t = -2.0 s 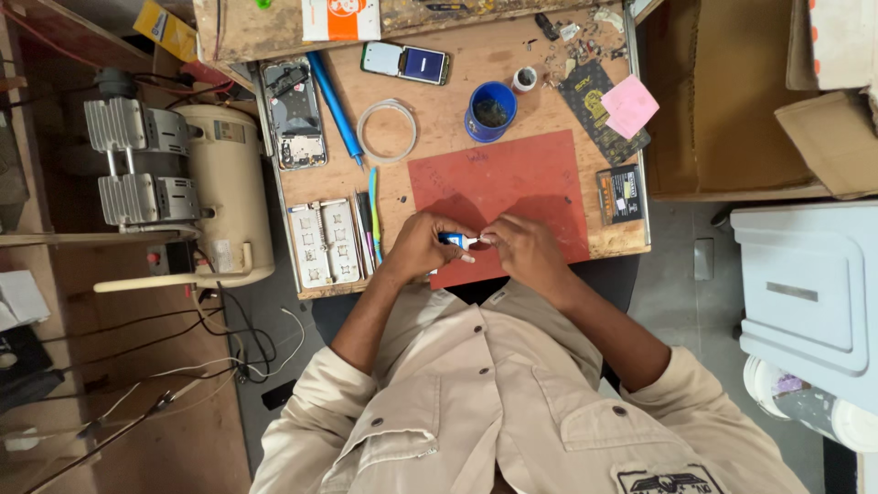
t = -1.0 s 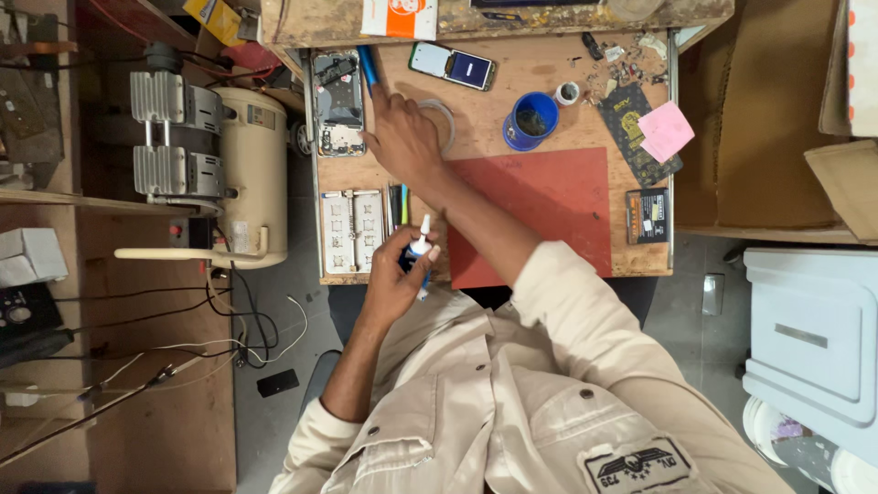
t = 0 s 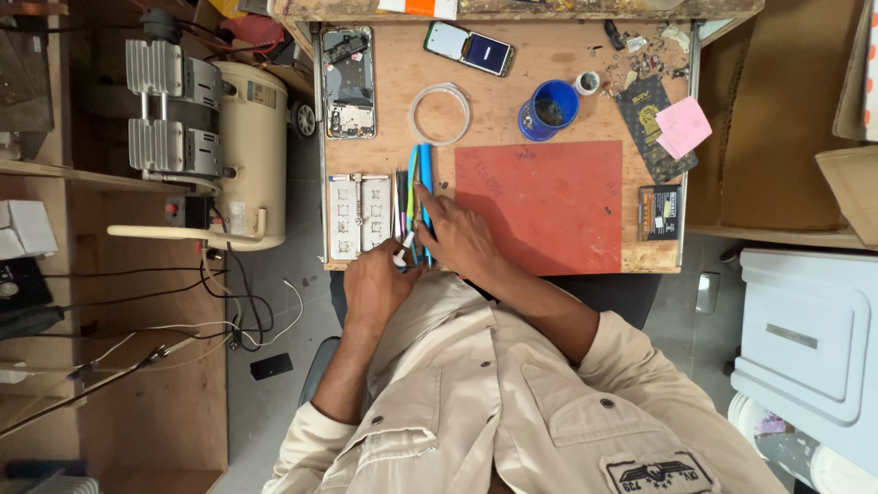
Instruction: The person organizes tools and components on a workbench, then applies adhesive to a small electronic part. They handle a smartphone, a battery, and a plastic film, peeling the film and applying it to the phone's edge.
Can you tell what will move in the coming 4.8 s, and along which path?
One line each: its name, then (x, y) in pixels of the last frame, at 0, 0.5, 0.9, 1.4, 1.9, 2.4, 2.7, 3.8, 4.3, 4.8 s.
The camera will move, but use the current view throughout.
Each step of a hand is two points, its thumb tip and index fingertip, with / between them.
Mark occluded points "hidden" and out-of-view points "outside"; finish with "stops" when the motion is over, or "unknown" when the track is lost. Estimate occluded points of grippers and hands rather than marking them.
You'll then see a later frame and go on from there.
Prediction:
blue and white glue tube: (401, 258) (378, 250) (387, 255) (390, 229) (397, 226) (387, 173) (453, 170) (370, 264) (365, 266) (361, 267)
coil of white wire: (440, 114) (444, 119) (456, 123) (505, 198) (483, 146) (467, 105) stops
blue plastic cup: (547, 110) (547, 110) (547, 110) (547, 110) (547, 110) (547, 110) (546, 111) outside stops
left hand: (424, 269)/(405, 256) (401, 245)/(380, 238) (409, 248)/(391, 244) (395, 225)/(388, 198) (404, 223)/(385, 187) (388, 167)/(376, 134) (452, 168)/(447, 134) (373, 261)/(364, 238) (367, 264)/(358, 241) (364, 263)/(354, 241)
right hand: (419, 225)/(421, 183) (448, 155)/(443, 145) (465, 146)/(468, 140) (509, 241)/(511, 225) (486, 187)/(491, 178) (492, 166)/(495, 145) (520, 123)/(592, 57) outside outside outside

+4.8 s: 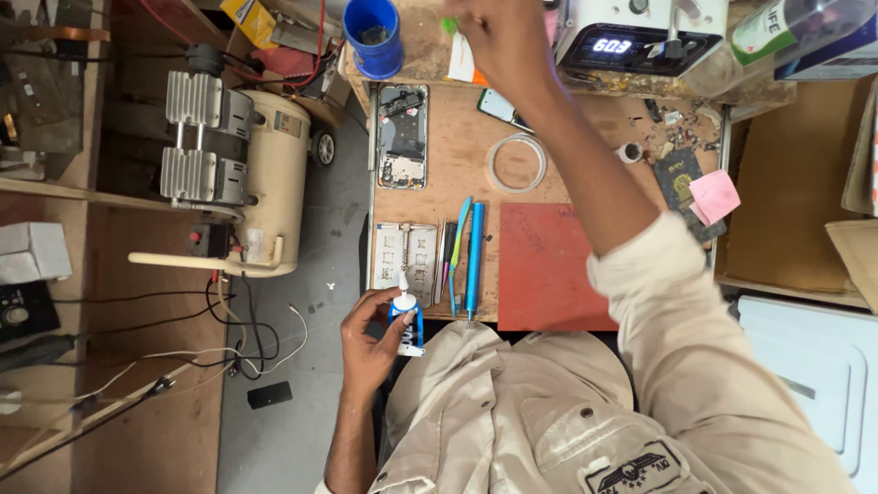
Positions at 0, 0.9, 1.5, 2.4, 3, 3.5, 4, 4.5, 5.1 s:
blue and white glue tube: (406, 317) (491, 341) (510, 352) (527, 342) (536, 290) (628, 197) stops
coil of white wire: (516, 165) (516, 165) (516, 165) (565, 149) (611, 144) stops
small phone with lit screen: (502, 110) (502, 110) (477, 91) (485, 95) stops
bunch of green plastic bits: (450, 25) (621, 122) stops
black phone back cover: hidden hidden hidden hidden hidden hidden hidden (524, 90) (485, 130)
left hand: (410, 314)/(402, 291) (454, 323)/(448, 299) (464, 329)/(460, 304) (475, 327)/(470, 302) (487, 274)/(480, 249) (465, 284)/(467, 264) (468, 304)/(473, 282) (453, 301)/(456, 280) (457, 306)/(461, 286)
right hand: (463, 13)/(457, 10) (557, 139)/(547, 108) (517, 114)/(492, 92) (577, 125)/(573, 113) (492, 276)/(486, 261) (619, 171)/(614, 150) unknown

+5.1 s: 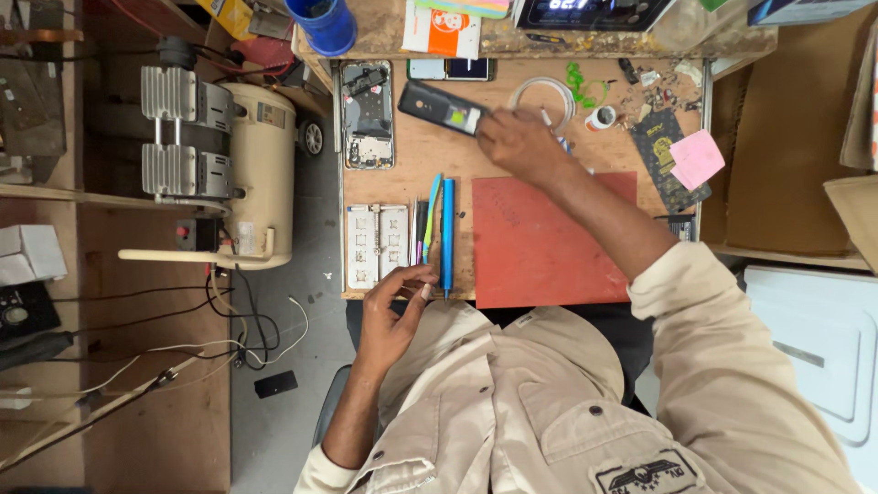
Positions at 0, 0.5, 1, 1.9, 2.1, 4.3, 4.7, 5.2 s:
black keypad phone housing: hidden hidden (471, 7) (423, 106) (426, 103) (452, 101) stops
pack of pink and pastel cloths: (466, 7) (466, 7) (466, 7) hidden hidden hidden (540, 241) (538, 240)
left hand: (426, 288)/(428, 268) (436, 289)/(440, 271) (422, 254)/(427, 238) (391, 124)/(393, 113) (385, 121)/(390, 107) unknown
right hand: (493, 144)/(486, 138) (447, 31)/(458, 22) (455, 23)/outside (472, 106)/(449, 91) (471, 97)/(461, 90) (573, 293)/(574, 268) (569, 266)/(557, 236) (584, 260)/(590, 229)

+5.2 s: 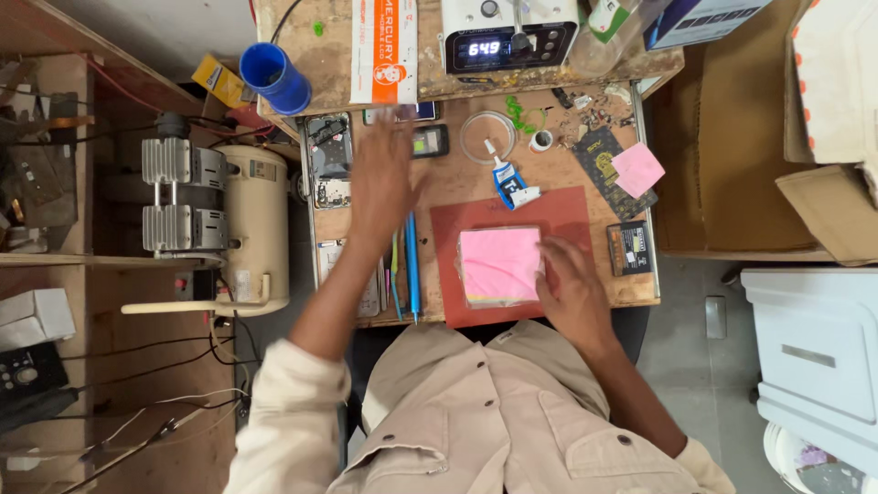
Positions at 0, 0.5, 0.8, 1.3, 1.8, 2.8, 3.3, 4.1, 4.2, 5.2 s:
blue plastic cup: (276, 78) (276, 78) (276, 78) (276, 78) (276, 78) (276, 78) (276, 78) (277, 67) (272, 66) (399, 49)
orange and white packet: (384, 49) (393, 33) (387, 43) (531, 271) (492, 321) (199, 156) (210, 74) stops
left hand: (424, 170)/(408, 120) (399, 108)/(399, 84) (379, 90)/(387, 76) (466, 283)/(460, 257) (466, 326)/(464, 321) (180, 191)/(165, 190) (180, 152)/(190, 160) (302, 90)/(219, 26) (303, 94)/(225, 34) outside
right hand: (542, 278)/(543, 248) (575, 281)/(572, 258) (549, 296)/(544, 276) (562, 278)/(567, 260) (542, 299)/(547, 291) (503, 301)/(494, 292) (517, 304)/(507, 294) (512, 315)/(502, 305) (513, 314)/(504, 304) (526, 310)/(518, 300)

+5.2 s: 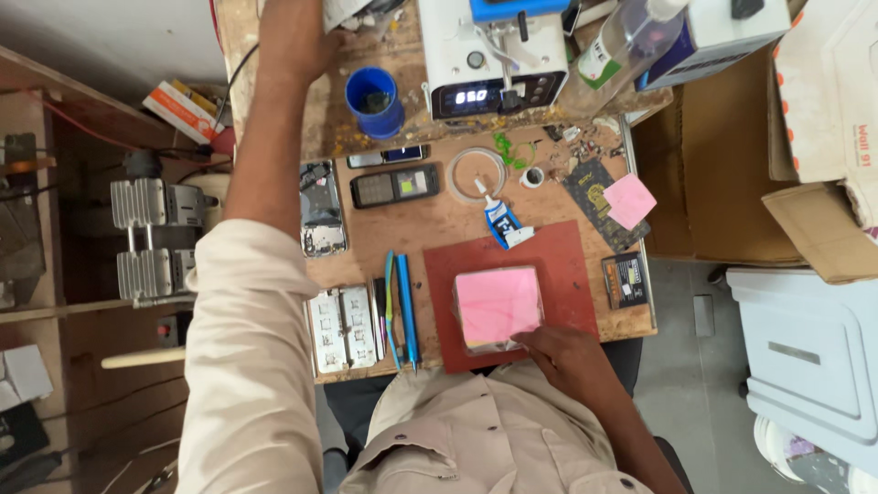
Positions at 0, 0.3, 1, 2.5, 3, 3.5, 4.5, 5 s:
blue and white glue tube: (503, 221) (503, 221) (503, 221) (356, 278) hidden hidden hidden hidden
metal circuit board holder: (343, 328) (343, 328) (343, 328) (343, 328) (343, 328) (343, 328) (312, 130) (321, 124)
right hand: (529, 349)/(519, 339) (529, 351)/(518, 340) (507, 348)/(493, 339) (478, 339)/(463, 310) (527, 338)/(515, 321) (526, 338)/(514, 320) (557, 357)/(549, 342) (554, 352)/(547, 337)

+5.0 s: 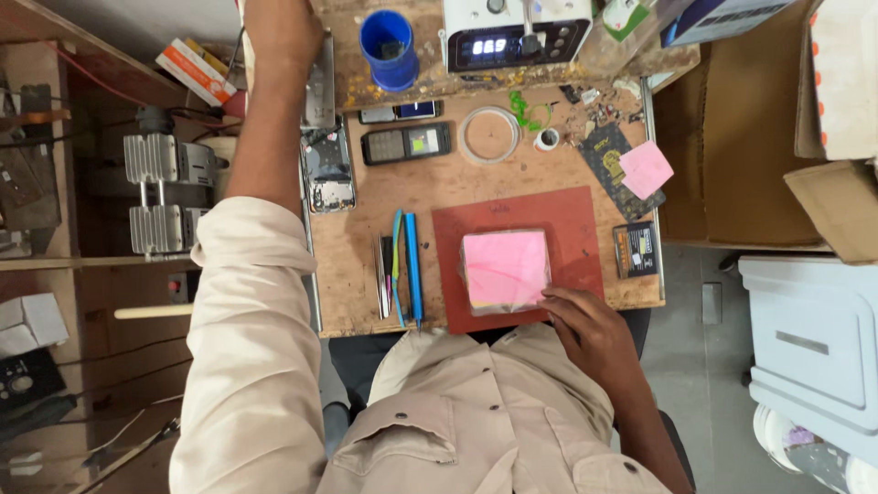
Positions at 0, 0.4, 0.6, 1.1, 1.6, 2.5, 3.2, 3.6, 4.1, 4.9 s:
black card with gold print: (612, 165) (612, 165) (612, 165) (612, 165) (612, 165) (600, 150) (613, 121) (578, 123) (561, 110) (615, 103)
small pink cloth: (645, 169) (645, 169) (645, 169) (645, 169) (645, 169) (629, 151) (639, 122) (600, 129) (583, 133) (628, 134)
right hand: (552, 317)/(545, 301) (557, 314)/(548, 301) (558, 314)/(548, 300) (549, 316)/(542, 307) (651, 286)/(656, 266) (640, 165)/(647, 158) (638, 136)/(647, 129) (609, 142)/(615, 133) (595, 138)/(600, 129) (633, 143)/(637, 132)

